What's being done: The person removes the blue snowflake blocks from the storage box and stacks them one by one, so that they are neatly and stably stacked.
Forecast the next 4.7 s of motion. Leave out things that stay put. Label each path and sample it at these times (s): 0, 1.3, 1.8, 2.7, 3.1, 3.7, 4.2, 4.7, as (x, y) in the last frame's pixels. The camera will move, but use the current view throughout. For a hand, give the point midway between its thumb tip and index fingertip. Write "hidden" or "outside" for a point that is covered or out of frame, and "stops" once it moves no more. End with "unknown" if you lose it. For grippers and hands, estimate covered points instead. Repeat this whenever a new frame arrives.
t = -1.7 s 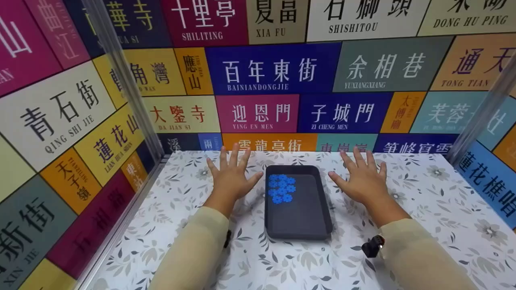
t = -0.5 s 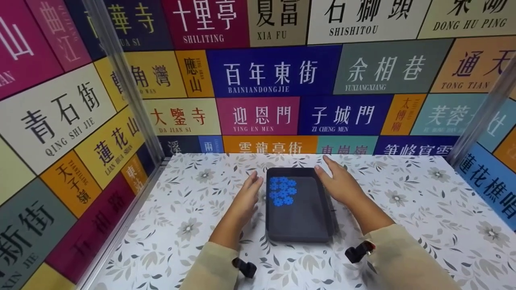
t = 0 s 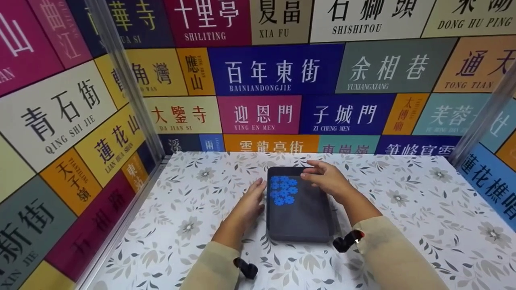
blue snowflake block: (289, 200) (289, 200) (289, 200) (288, 201) (289, 200) (289, 198) (289, 196) (300, 181)
left hand: (269, 177) (274, 194) stops
right hand: (308, 164) (295, 191) (295, 195) (296, 198) (297, 198) (297, 193) (295, 189) (307, 175)

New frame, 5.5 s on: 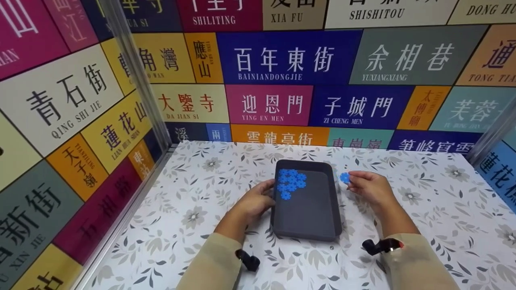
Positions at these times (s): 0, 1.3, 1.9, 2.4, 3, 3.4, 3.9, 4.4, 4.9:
blue snowflake block: (345, 178) (351, 187) stops
right hand: (351, 171) (360, 181) (361, 176) (339, 166) (314, 164) (308, 166) (306, 171) (305, 177) (304, 181)

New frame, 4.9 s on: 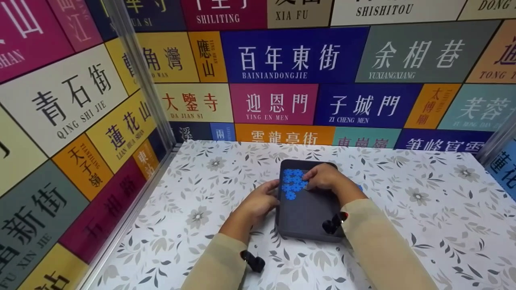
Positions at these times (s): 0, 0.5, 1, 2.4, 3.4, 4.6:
blue snowflake block: (305, 184) (305, 183) (306, 179) (358, 181) (356, 187) (357, 188)
right hand: (309, 181) (310, 180) (312, 172) (364, 175) (366, 180) (366, 172)

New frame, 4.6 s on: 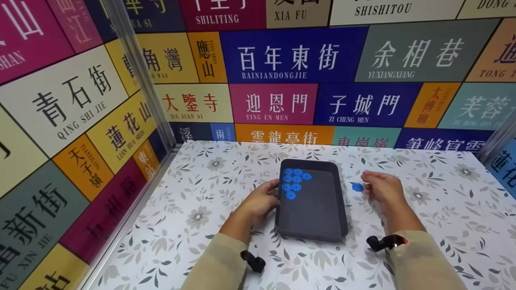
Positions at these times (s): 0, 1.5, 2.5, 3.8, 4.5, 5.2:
blue snowflake block: (307, 176) (307, 176) (305, 176) (305, 168) (311, 160) (344, 169)
right hand: (366, 171) (317, 156) (312, 170) (311, 161) (319, 153) (351, 161)

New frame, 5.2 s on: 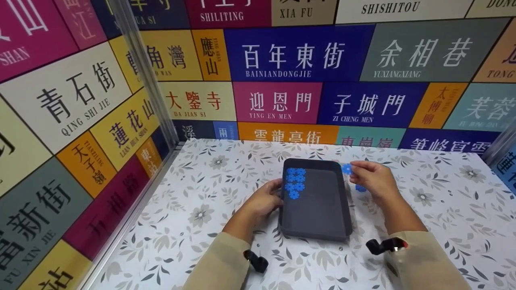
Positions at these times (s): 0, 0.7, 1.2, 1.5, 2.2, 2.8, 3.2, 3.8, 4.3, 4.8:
blue snowflake block: (347, 169) (362, 184) stops
right hand: (355, 161) (371, 176) (370, 178) (370, 179) (371, 171) (351, 163) (333, 161) (311, 151) (303, 166) (301, 172)

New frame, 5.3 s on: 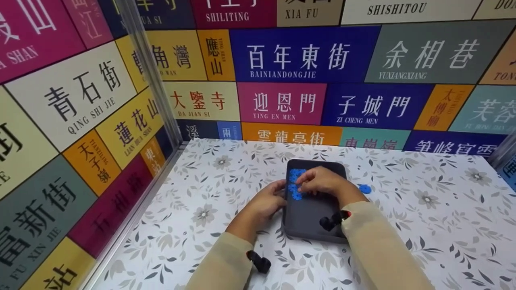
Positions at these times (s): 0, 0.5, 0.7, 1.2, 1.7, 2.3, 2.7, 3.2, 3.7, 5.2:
blue snowflake block: (297, 196) (297, 196) (297, 195) (298, 194) (298, 184) (296, 171) (315, 167) (343, 173) (362, 180) (365, 189)
right hand: (302, 184) (303, 191) (304, 192) (304, 190) (304, 176) (303, 163) (322, 159) (350, 165) (369, 173) (375, 181)

